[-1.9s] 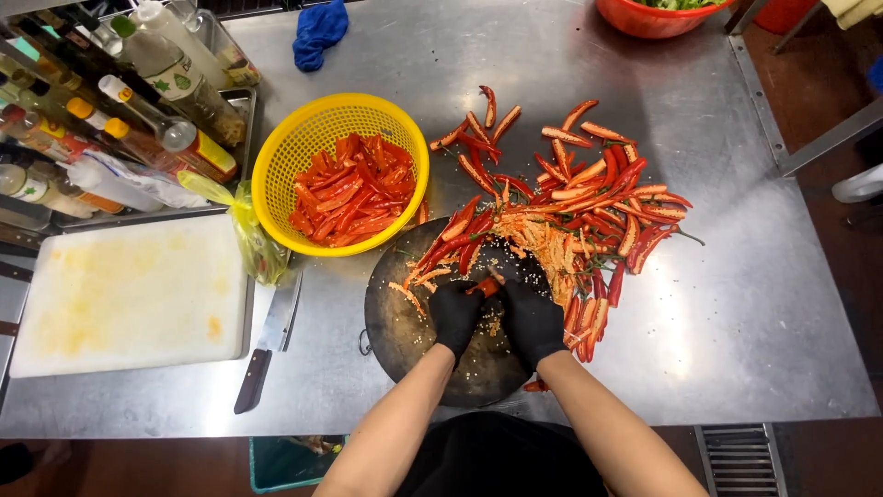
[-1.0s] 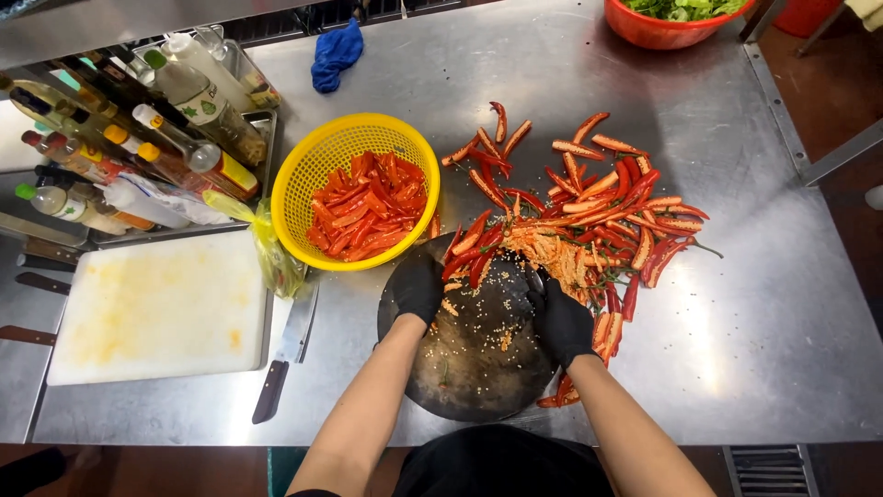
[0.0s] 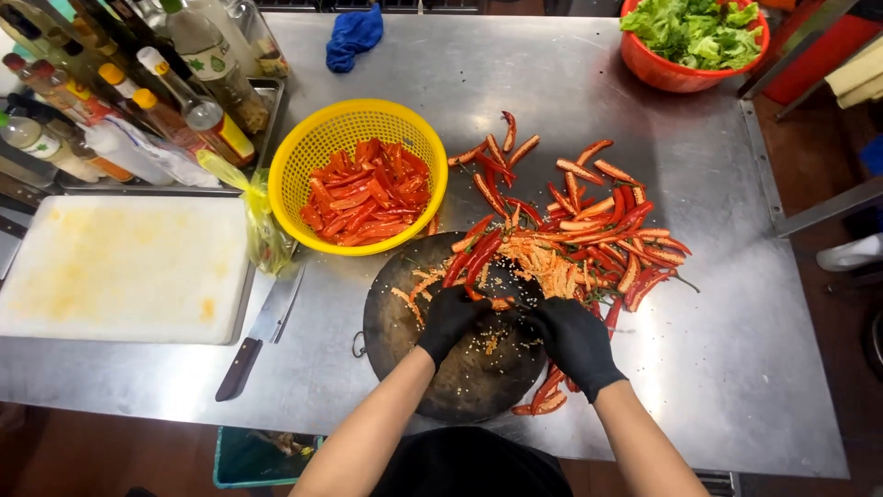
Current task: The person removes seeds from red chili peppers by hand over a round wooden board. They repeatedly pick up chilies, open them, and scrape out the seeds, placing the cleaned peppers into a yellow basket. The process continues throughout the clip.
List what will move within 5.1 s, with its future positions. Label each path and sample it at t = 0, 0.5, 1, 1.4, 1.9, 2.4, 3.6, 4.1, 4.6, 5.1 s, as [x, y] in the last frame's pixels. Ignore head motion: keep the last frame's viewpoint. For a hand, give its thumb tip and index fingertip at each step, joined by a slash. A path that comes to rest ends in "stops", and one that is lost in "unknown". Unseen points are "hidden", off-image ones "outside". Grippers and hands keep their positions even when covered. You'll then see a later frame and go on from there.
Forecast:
metal spoon: hidden hidden hidden [572, 324] [565, 316] [559, 308] [575, 328] hidden hidden hidden
split red chili half: [494, 302] [500, 309] [485, 311] [490, 306] [491, 306] [442, 242] hidden hidden hidden hidden
split red chili half: hidden hidden hidden hidden hidden hidden [481, 260] [500, 315] [500, 310] [495, 308]
left hand: [491, 302]/[482, 304] [479, 314]/[473, 314] [479, 310]/[470, 316] [479, 313]/[473, 320] [480, 315]/[475, 321] [433, 269]/[437, 285] [472, 285]/[466, 285] [484, 327]/[480, 328] stops
right hand: [531, 319]/[539, 316] [544, 303]/[543, 307] [501, 313]/[502, 318] [511, 299]/[516, 290] [505, 303]/[510, 295] [540, 285]/[550, 292] [541, 294]/[550, 302] [539, 321]/[546, 328] [533, 304]/[532, 312] [513, 307]/[518, 322]

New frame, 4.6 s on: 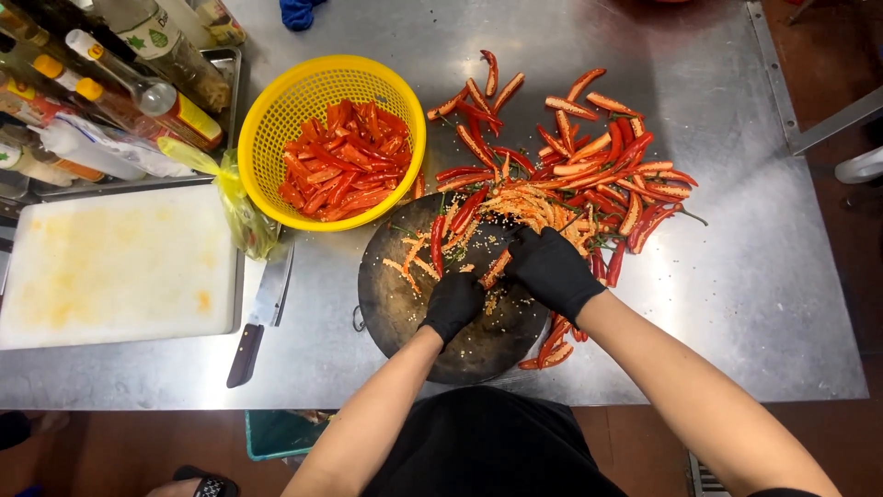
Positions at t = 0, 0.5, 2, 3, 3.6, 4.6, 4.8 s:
metal spoon: hidden hidden hidden [536, 281] [534, 276] [540, 265] [539, 262]
split red chili half: [495, 269] [491, 268] [476, 259] [472, 250] [482, 272] hidden hidden
left hand: [482, 280]/[478, 287] [478, 282]/[477, 291] [484, 290]/[474, 287] [476, 270]/[469, 281] [479, 313]/[473, 307] [478, 210]/[470, 199] [475, 205]/[458, 193]
right hand: [528, 260]/[528, 268] [507, 265]/[513, 281] [493, 268]/[493, 276] [476, 247]/[482, 247] [487, 254]/[496, 259] [504, 236]/[514, 244] [504, 236]/[514, 242]

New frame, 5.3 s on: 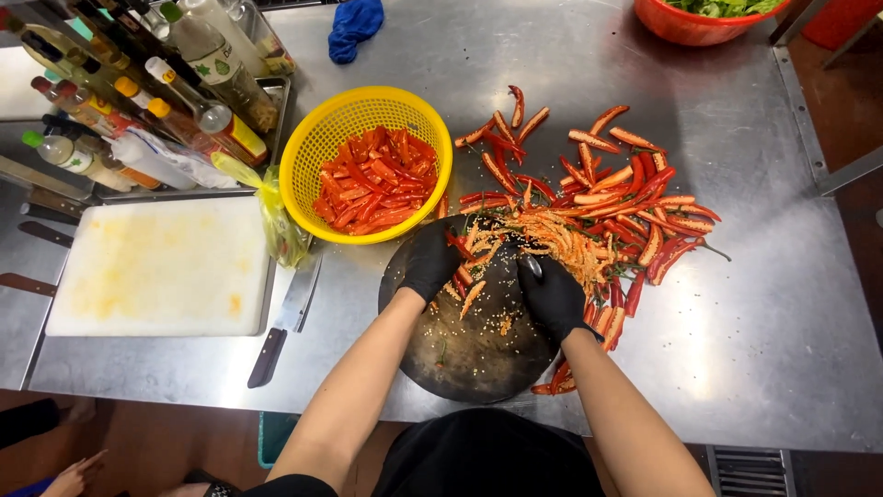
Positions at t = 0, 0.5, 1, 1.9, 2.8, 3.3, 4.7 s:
metal spoon: [555, 293] [567, 302] hidden hidden hidden [567, 319] [569, 313]
split red chili half: [459, 250] [494, 278] [503, 286] [505, 282] [495, 290] [496, 271] [504, 274]
left hand: [461, 245]/[456, 230] [478, 278]/[473, 284] [493, 290]/[486, 297] [494, 290]/[485, 303] [492, 293]/[485, 303] [497, 295]/[494, 306] [506, 298]/[494, 300]
right hand: [520, 267]/[531, 271] [517, 274]/[526, 276] [524, 290]/[528, 285] [528, 292]/[530, 286] [509, 289]/[513, 278] [507, 297]/[511, 291] [508, 302]/[513, 288]

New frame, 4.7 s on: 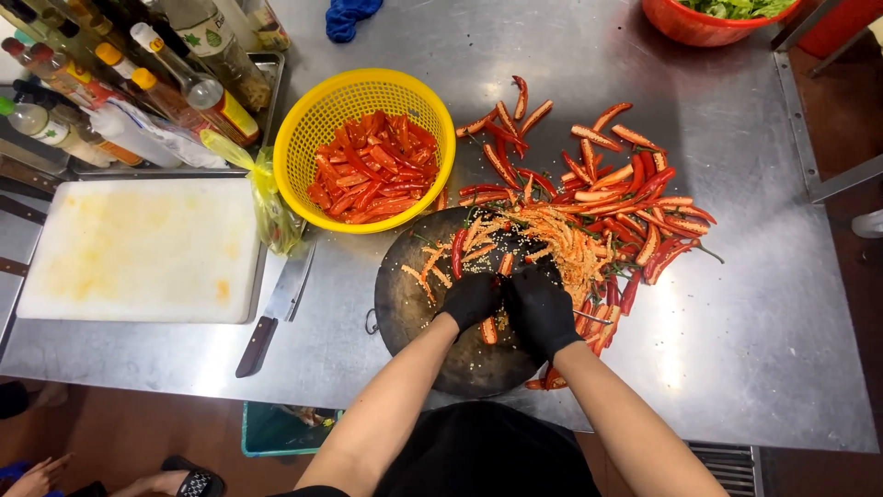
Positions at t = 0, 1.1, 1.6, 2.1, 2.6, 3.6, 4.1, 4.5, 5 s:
metal spoon: [568, 309] [567, 284] [551, 268] [556, 280] [562, 288] [562, 292] [562, 293] [559, 303] hidden
split red chili half: [505, 268] [503, 286] [474, 231] hidden hidden hidden hidden hidden hidden
short red chili half: [488, 329] [488, 329] [488, 329] [498, 284] [519, 279] [500, 284] [496, 288] [493, 288] [483, 237]
left hand: [505, 292]/[493, 293] [506, 301]/[495, 303] [477, 249]/[477, 252] [501, 236]/[494, 249] [514, 296]/[503, 276] [489, 287]/[485, 293] [493, 296]/[483, 301] [494, 295]/[482, 300] [474, 252]/[468, 261]
right hand: [508, 296]/[514, 282] [507, 273]/[511, 260] [535, 258]/[542, 271] [534, 262]/[544, 267] [533, 268]/[541, 270] [509, 291]/[511, 294] [500, 282]/[507, 275] [498, 281]/[505, 278] [525, 255]/[536, 257]

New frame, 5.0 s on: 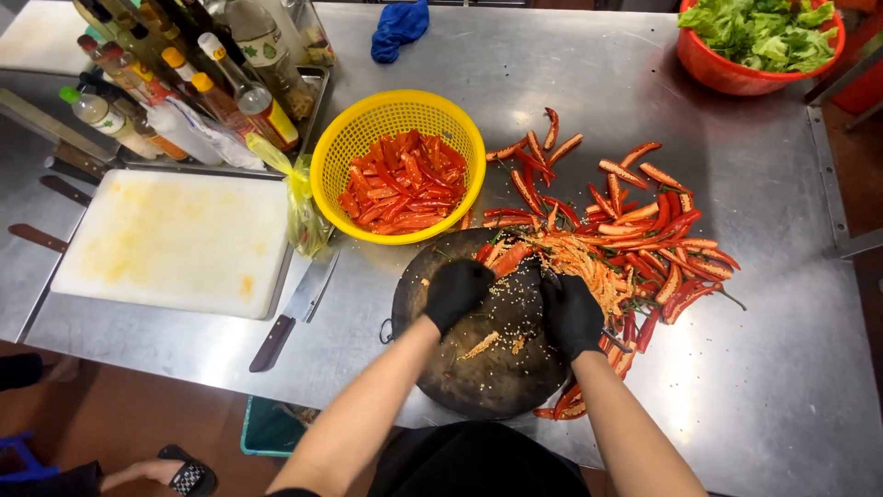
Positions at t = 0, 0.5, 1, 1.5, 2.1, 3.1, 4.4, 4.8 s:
metal spoon: hidden hidden hidden [698, 398] [692, 382] [581, 335] hidden [591, 323]
handful of split red chilies: [618, 352] [619, 351] [620, 351] [621, 350] [626, 303] [518, 271] stops
left hand: [496, 273]/[489, 282] [494, 175]/[495, 168] [679, 295]/[675, 287] [617, 388]/[591, 363] [608, 327]/[588, 310] [498, 285]/[487, 268] [520, 306]/[511, 312] [520, 305]/[511, 312]
right hand: [545, 282]/[555, 284] [608, 280]/[601, 275] [696, 355]/[692, 346] [690, 382]/[693, 390] [684, 367]/[676, 375] [551, 316]/[563, 319] [577, 306]/[580, 318] [545, 319]/[547, 318]

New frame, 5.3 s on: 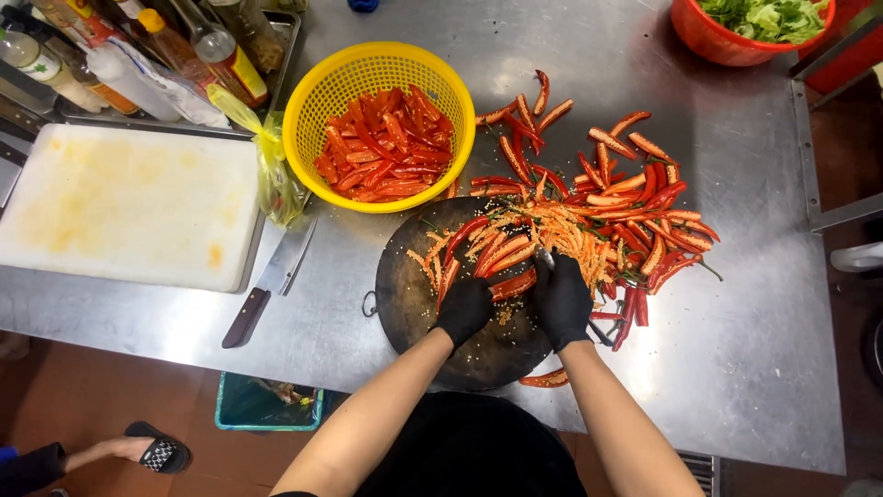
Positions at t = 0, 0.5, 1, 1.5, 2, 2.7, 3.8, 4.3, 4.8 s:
metal spoon: [563, 284] [567, 294] [552, 302] [548, 299] [576, 282] [544, 313] hidden hidden hidden
long red chili half: [512, 286] [510, 289] [456, 155] hidden hidden hidden hidden hidden hidden
slender red chili half: [447, 282] [447, 282] [447, 282] [461, 284] [518, 274] [491, 287] hidden hidden hidden
left hand: [496, 291]/[489, 293] [501, 301]/[492, 301] [454, 192]/[447, 187] [448, 307]/[451, 273] [499, 288]/[496, 282] [477, 295]/[469, 296] [565, 287]/[564, 284] [552, 255]/[555, 246] [470, 292]/[466, 285]
right hand: [536, 259]/[543, 269] [528, 275]/[539, 272] [519, 274]/[531, 276] [520, 280]/[532, 274] [559, 271]/[564, 275] [505, 295]/[511, 292] [524, 303]/[534, 306] [515, 295]/[525, 296] [530, 275]/[540, 283]

